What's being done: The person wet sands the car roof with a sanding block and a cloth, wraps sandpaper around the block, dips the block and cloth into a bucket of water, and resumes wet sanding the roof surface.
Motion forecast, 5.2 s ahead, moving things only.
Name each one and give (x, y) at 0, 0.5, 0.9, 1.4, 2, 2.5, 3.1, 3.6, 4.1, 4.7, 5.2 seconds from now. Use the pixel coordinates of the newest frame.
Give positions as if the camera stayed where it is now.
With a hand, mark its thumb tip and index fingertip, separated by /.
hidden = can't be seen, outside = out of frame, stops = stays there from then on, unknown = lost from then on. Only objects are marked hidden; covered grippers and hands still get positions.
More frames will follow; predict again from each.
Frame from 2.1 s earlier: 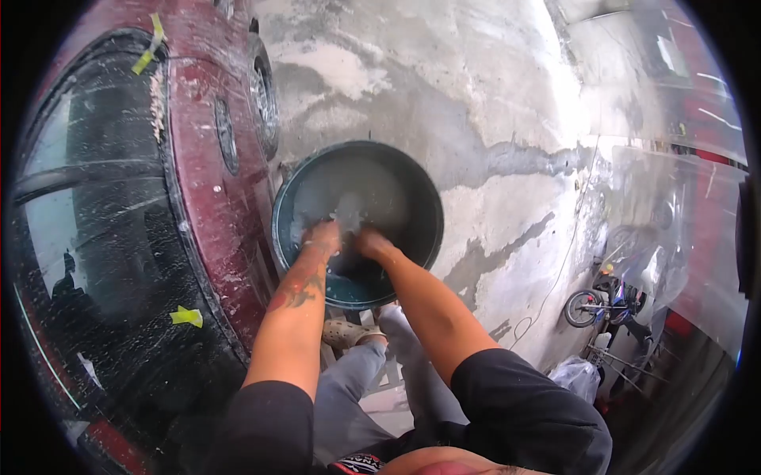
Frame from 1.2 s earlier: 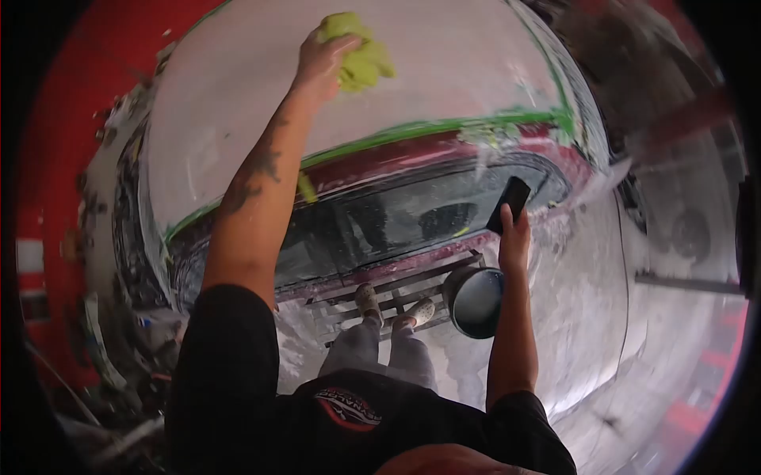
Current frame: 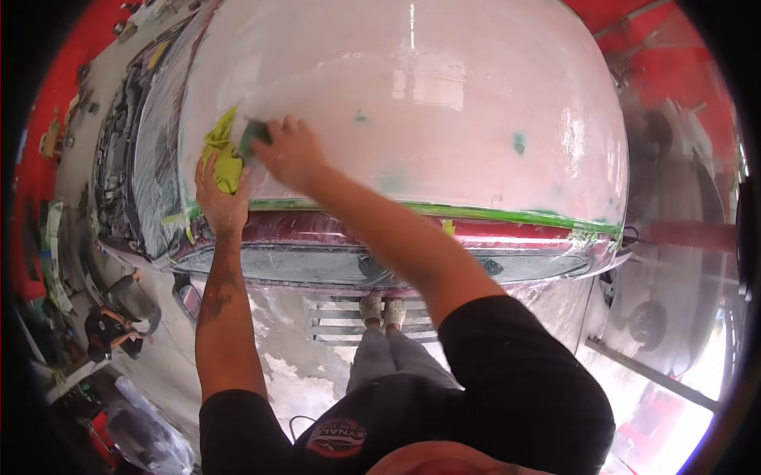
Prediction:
yellow-green cloth: (222, 157) (224, 155) (224, 156) (224, 156) (226, 155) (225, 154) (207, 164) (193, 172) (165, 207) stops
dark sanding block with sandpaper: (254, 139) (360, 51) (562, 89) (553, 117) (562, 183) (481, 180) (366, 176) (222, 165) (207, 98) (187, 158) (189, 193)
left hand: (247, 171)/(216, 150) (245, 173)/(215, 151) (243, 172)/(216, 149) (242, 170)/(216, 150) (244, 168)/(217, 149) (243, 169)/(215, 153) (238, 171)/(209, 154) (204, 167)/(183, 158) (171, 204)/(153, 203) (168, 208)/(151, 214) (168, 207)/(151, 214)
right hand: (272, 144)/(269, 130) (381, 63)/(382, 53) (545, 91)/(550, 88) (534, 124)/(541, 114) (549, 193)/(558, 176) (486, 207)/(473, 190) (389, 198)/(359, 189) (241, 177)/(224, 173) (215, 117)/(207, 109) (196, 166)/(184, 158) (194, 197)/(182, 194)

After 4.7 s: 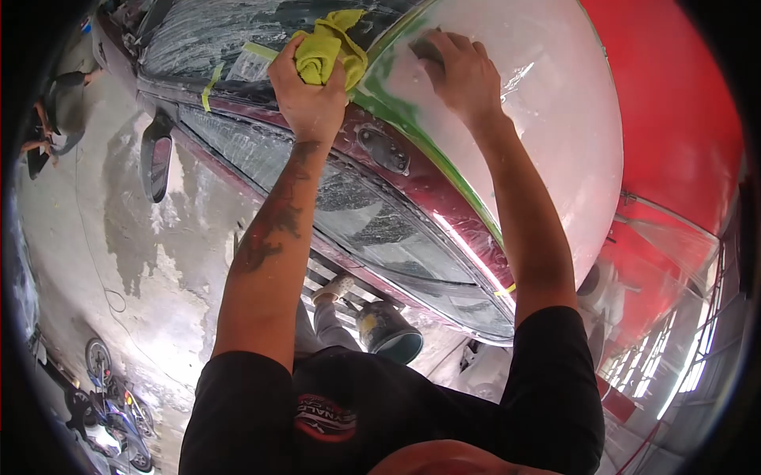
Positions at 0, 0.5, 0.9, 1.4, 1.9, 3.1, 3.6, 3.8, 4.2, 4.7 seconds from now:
dark sanding block with sandpaper: (428, 50) (408, 89) (390, 71) (389, 66) (402, 70) (404, 52) (388, 67) (424, 97) (411, 89) (443, 49)
right hand: (428, 70)/(425, 46) (405, 97)/(395, 78) (393, 86)/(380, 70) (393, 79)/(384, 66) (401, 94)/(391, 73) (402, 68)/(392, 54) (392, 97)/(382, 82) (420, 122)/(409, 104) (404, 112)/(392, 93) (445, 63)/(441, 48)

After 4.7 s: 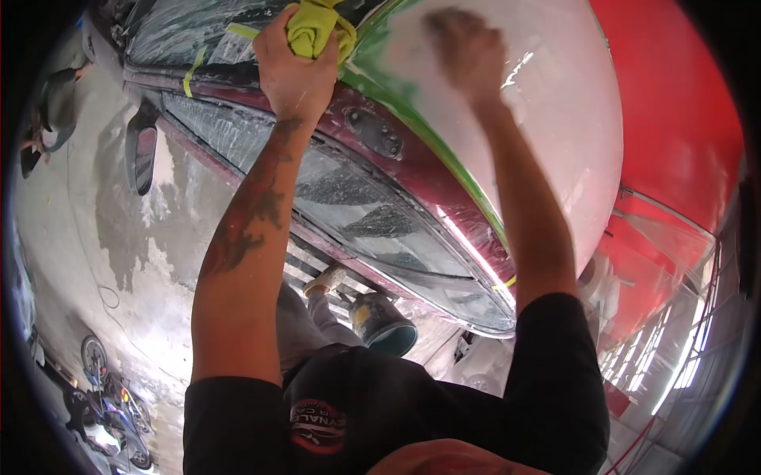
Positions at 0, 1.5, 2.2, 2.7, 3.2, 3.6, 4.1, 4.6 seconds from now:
dark sanding block with sandpaper: (441, 26) (413, 28) (408, 19) (400, 21) (420, 4) (389, 39) outside (401, 25)
right hand: (442, 41)/(439, 26) (406, 52)/(407, 25) (401, 37)/(400, 17) (402, 28)/(403, 10) (413, 18)/(414, 1) (394, 43)/(394, 26) (431, 9)/outside (405, 35)/(401, 19)

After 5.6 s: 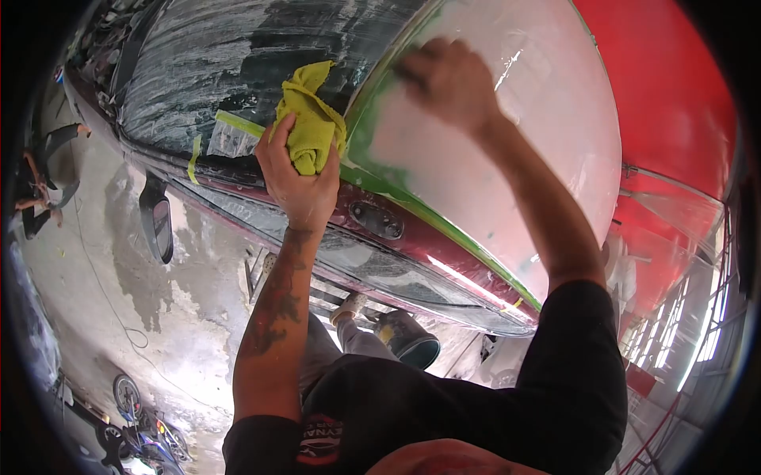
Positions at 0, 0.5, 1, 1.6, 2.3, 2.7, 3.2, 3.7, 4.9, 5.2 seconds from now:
dark sanding block with sandpaper: (413, 67) (421, 61) outside outside (419, 63) outside outside (443, 85) (489, 140) (524, 49)
right hand: (419, 73)/(412, 56) (421, 78)/(414, 57) outside outside (430, 73)/(415, 53) (480, 2)/outside (492, 5)/outside (459, 101)/(447, 85) (498, 154)/(495, 133) (522, 70)/(521, 58)

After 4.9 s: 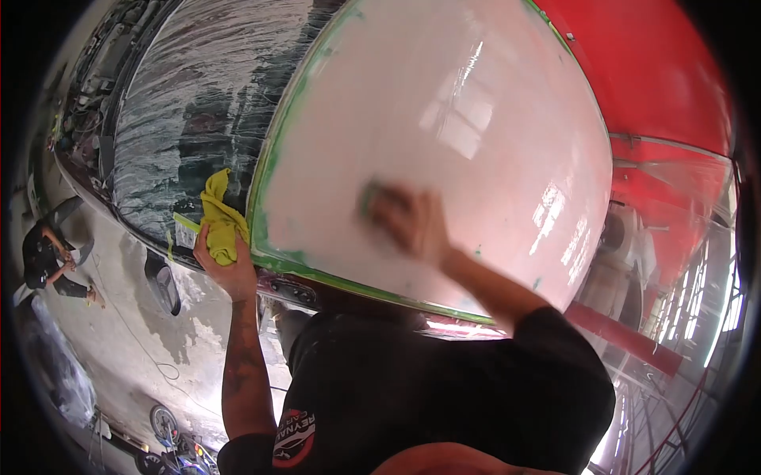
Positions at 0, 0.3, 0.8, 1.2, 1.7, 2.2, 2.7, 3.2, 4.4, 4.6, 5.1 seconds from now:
yellow-green cloth: (221, 221) (221, 221) (221, 222) (221, 223) (221, 223) (221, 221) (221, 214) (428, 224) (337, 249) stops
dark sanding block with sandpaper: (376, 202) (418, 73) (398, 238) (438, 31) outside (310, 241) (371, 242) (379, 240) (541, 166) (342, 111) (581, 180)
left hand: (235, 235)/(206, 224) (235, 233)/(206, 223) (234, 232)/(205, 222) (234, 235)/(204, 224) (235, 236)/(205, 225) (246, 231)/(205, 223) (250, 222)/(208, 214) (433, 240)/(422, 211) (358, 259)/(341, 236) stops
right hand: (391, 211)/(378, 194) (421, 100)/(417, 85) (413, 246)/(400, 234) (437, 47)/(439, 33) (401, 14)/(400, 2) (319, 240)/(307, 225) (387, 256)/(379, 239) (375, 254)/(384, 234) (528, 174)/(536, 165) (361, 130)/(355, 113) (572, 170)/(582, 168)

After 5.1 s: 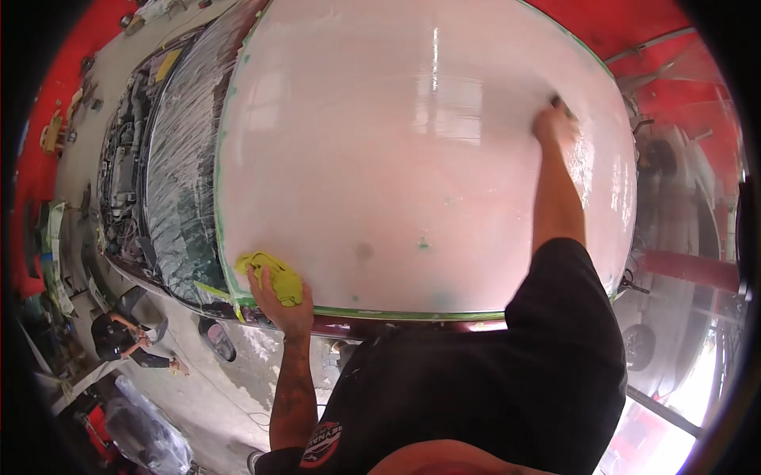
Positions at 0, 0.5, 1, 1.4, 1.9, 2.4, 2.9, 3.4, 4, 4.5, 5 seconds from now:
dark sanding block with sandpaper: (559, 107) (377, 24) (462, 40) (398, 64) (402, 74) (576, 178) (287, 208) (541, 249) (536, 281) (382, 206) (438, 147)
right hand: (541, 102)/(554, 93) (384, 39)/(380, 31) (448, 54)/(458, 45) (403, 78)/(396, 70) (401, 95)/(405, 78) (561, 177)/(572, 166) (315, 215)/(305, 197) (523, 255)/(541, 241) (514, 284)/(530, 266) (390, 229)/(384, 208) (432, 169)/(437, 152)

